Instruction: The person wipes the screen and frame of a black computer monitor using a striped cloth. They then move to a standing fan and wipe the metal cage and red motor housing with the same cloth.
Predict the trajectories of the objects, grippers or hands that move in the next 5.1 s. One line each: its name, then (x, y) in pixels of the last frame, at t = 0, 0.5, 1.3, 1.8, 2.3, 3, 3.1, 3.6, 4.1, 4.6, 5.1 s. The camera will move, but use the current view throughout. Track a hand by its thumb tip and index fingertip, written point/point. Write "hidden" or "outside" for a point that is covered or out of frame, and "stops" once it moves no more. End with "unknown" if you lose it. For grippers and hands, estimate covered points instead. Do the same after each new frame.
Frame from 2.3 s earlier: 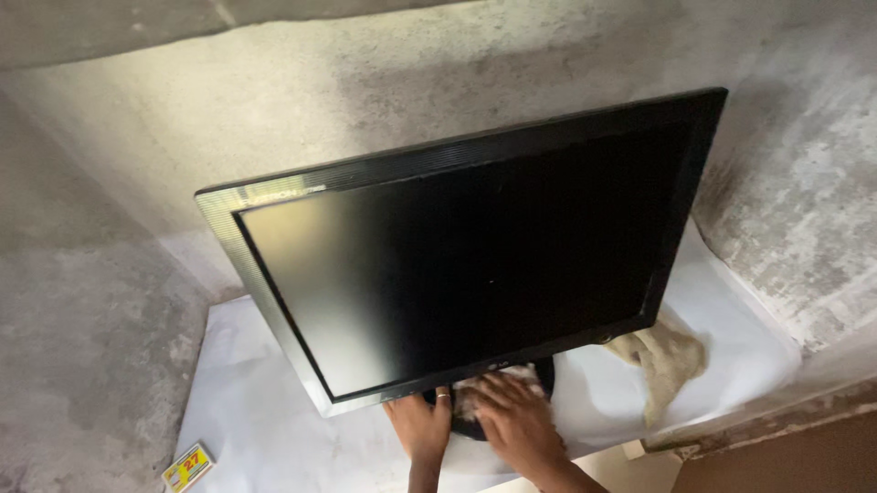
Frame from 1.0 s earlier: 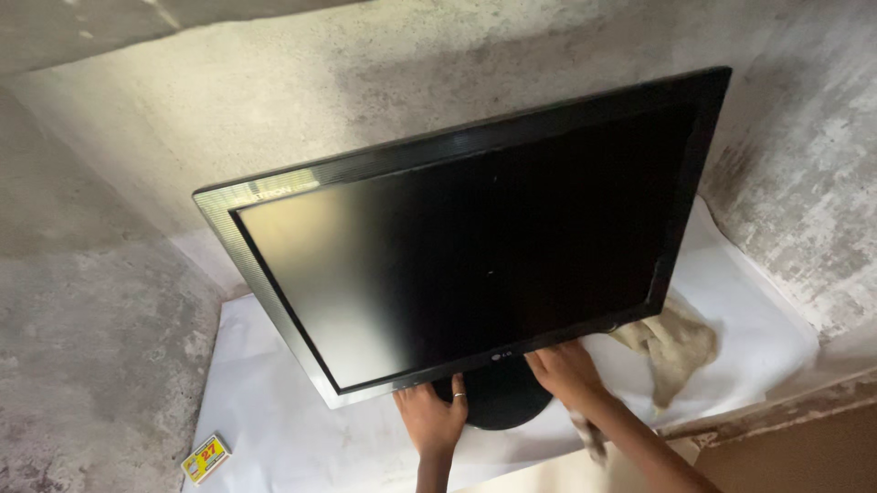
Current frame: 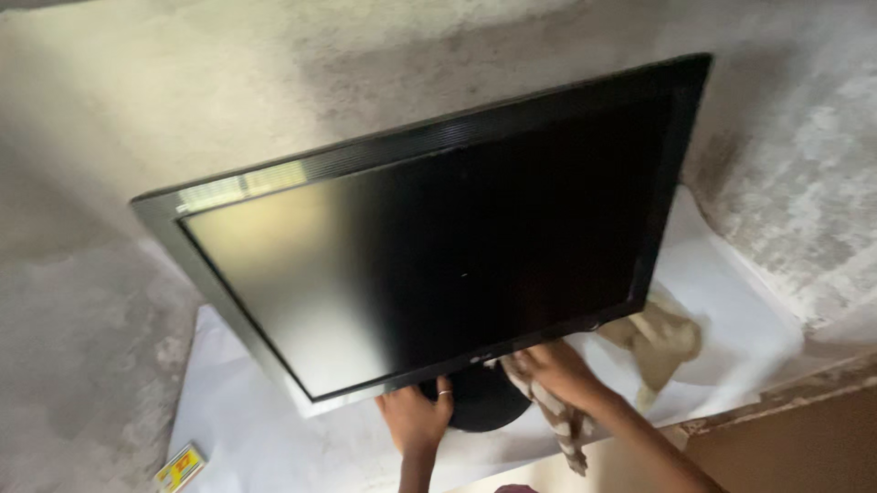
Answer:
brown and white striped cloth: (551, 405) (539, 405) (466, 442) (477, 396) (484, 411) outside outside outside outside outside outside
left hand: (443, 379)/(422, 369) (440, 379)/(420, 378) (440, 380)/(406, 363) (431, 369)/(415, 369) (485, 450)/(476, 431) outside outside outside outside outside unknown
right hand: (513, 355)/(511, 352) (489, 332)/(495, 324) (415, 381)/(424, 384) (447, 392)/(444, 366) (504, 384)/(481, 379) outside outside outside outside outside outside

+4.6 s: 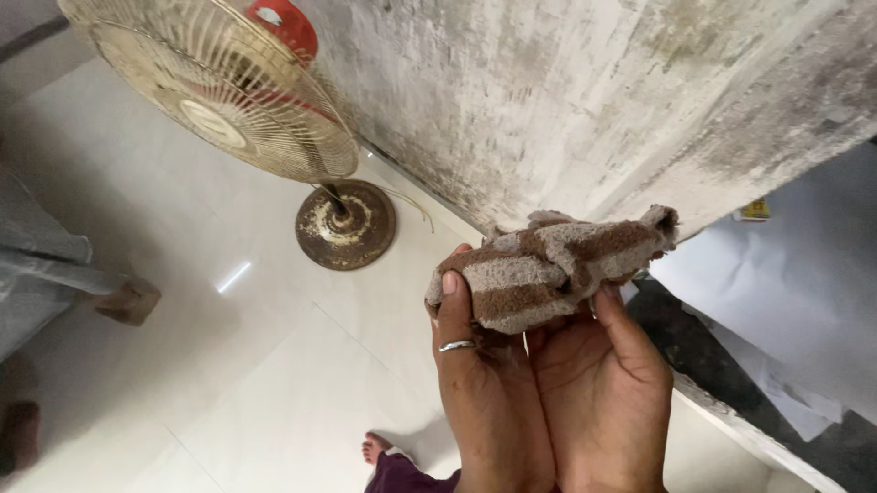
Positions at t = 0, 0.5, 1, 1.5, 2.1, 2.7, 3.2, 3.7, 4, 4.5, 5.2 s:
brown and white striped cloth: (548, 271) (311, 190) (269, 128) (182, 79) (175, 45) (246, 28) (221, 12) (217, 20) outside outside (211, 6)
left hand: (444, 282)/(471, 240) (216, 206)/(262, 173) (178, 137)/(218, 113) (106, 79)/(157, 70) (112, 45)/(148, 58) outside outside outside stops
right hand: (611, 281)/(570, 237) (355, 193)/(338, 166) (307, 124)/(309, 109) (195, 69)/(214, 60) (179, 44)/(237, 44) (249, 11)/(272, 8) (200, 40)/(220, 15) (189, 46)/(215, 25) (216, 8)/outside (204, 14)/outside (197, 42)/(205, 9)

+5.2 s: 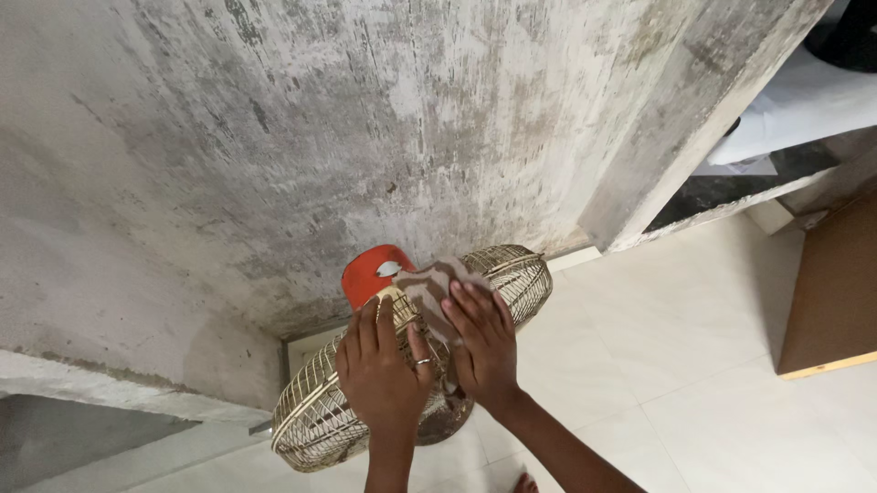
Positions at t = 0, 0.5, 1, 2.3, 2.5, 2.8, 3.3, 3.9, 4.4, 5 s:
brown and white striped cloth: (441, 293) (414, 289) (434, 293) (501, 294) (454, 267) (490, 297) (463, 283) (447, 302) (445, 286) (439, 309)
left hand: (408, 324)/(384, 299) (419, 319)/(394, 295) (420, 319)/(401, 301) (420, 315)/(405, 301) (421, 316)/(408, 302) (419, 315)/(406, 302) (416, 315)/(403, 303) (416, 329)/(399, 301) (409, 325)/(376, 297) (405, 324)/(374, 293)
right hand: (461, 332)/(447, 298) (440, 307)/(425, 275) (467, 315)/(451, 282) (526, 258)/(506, 251) (468, 285)/(452, 287) (512, 306)/(493, 290) (479, 316)/(464, 299) (456, 343)/(449, 326) (446, 319)/(449, 304) (436, 337)/(440, 332)

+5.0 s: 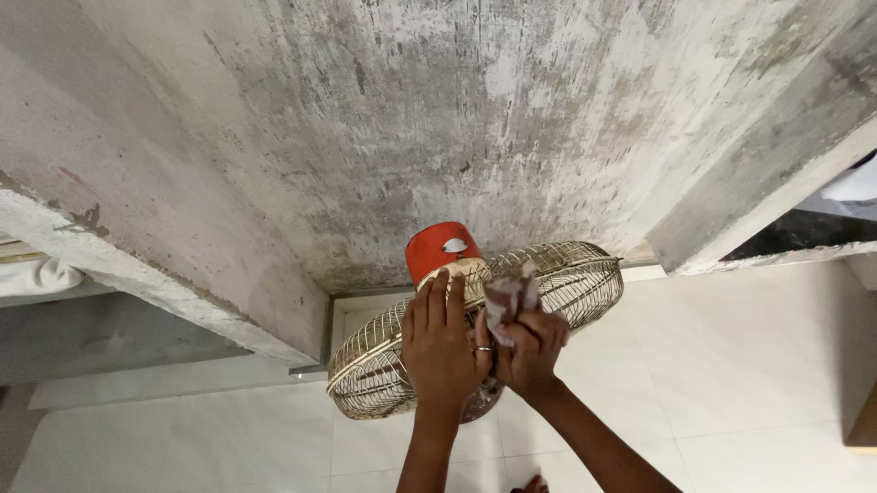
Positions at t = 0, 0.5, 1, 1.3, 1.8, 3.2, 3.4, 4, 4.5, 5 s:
brown and white striped cloth: (510, 301) (484, 317) (468, 302) (490, 345) (443, 295) (491, 418) (473, 373) (433, 325) (410, 341) (394, 343)
left hand: (481, 311)/(455, 274) (444, 322)/(442, 279) (429, 313)/(422, 286) (432, 316)/(425, 290) (423, 326)/(415, 299) (480, 408)/(477, 393) (452, 390)/(442, 379) (432, 338)/(418, 317) (431, 329)/(423, 313) (393, 342)/(380, 328)
right hand: (501, 328)/(508, 324) (486, 346)/(486, 332) (482, 348)/(461, 321) (480, 373)/(469, 356) (437, 332)/(422, 300) (503, 371)/(486, 332) (522, 338)/(512, 308) (508, 323)/(492, 294) (516, 296)/(515, 271) (520, 303)/(508, 273)

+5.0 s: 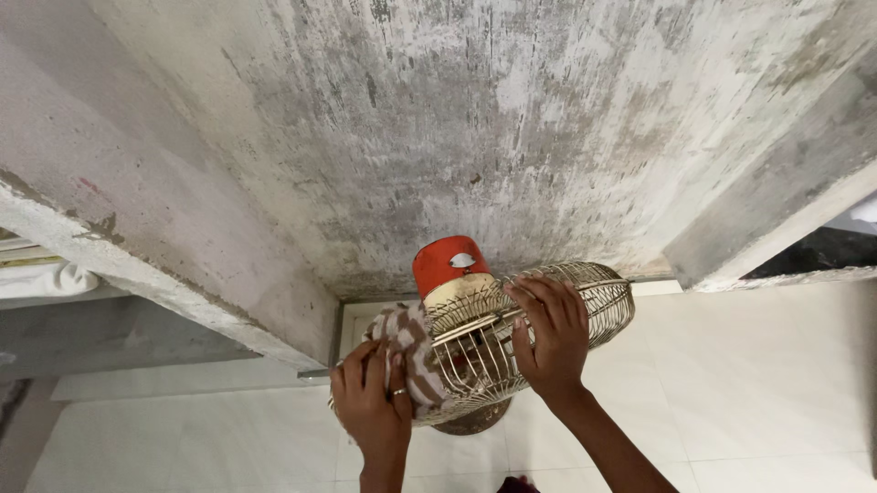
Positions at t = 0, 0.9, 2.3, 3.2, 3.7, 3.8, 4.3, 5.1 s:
brown and white striped cloth: (397, 353) (432, 336) (378, 361) (396, 362) (442, 336) (447, 333) (423, 341) (449, 319)
left hand: (397, 353)/(384, 338) (456, 341)/(460, 312) (376, 367)/(368, 351) (389, 372)/(383, 344) (489, 316)/(489, 281) (476, 320)/(473, 288) (413, 346)/(412, 320) (456, 346)/(465, 300)

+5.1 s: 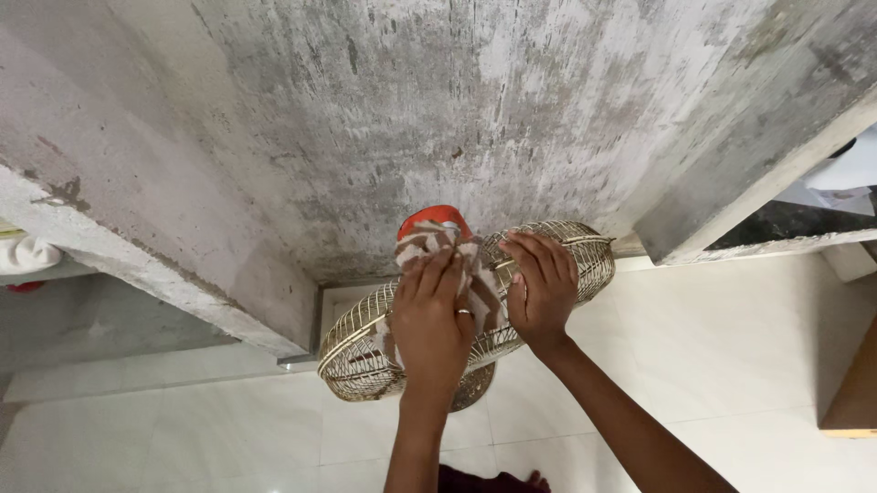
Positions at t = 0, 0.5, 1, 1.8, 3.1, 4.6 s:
brown and white striped cloth: (441, 274) (435, 287) (396, 290) (416, 283) (396, 308) (456, 305)
left hand: (448, 300)/(456, 255) (425, 308)/(422, 280) (412, 302)/(408, 275) (428, 314)/(425, 272) (431, 342)/(414, 311) (453, 321)/(459, 301)
right hand: (520, 272)/(506, 244) (521, 273)/(508, 245) (525, 269)/(509, 241) (513, 273)/(503, 245) (517, 268)/(504, 240) (486, 332)/(485, 305)

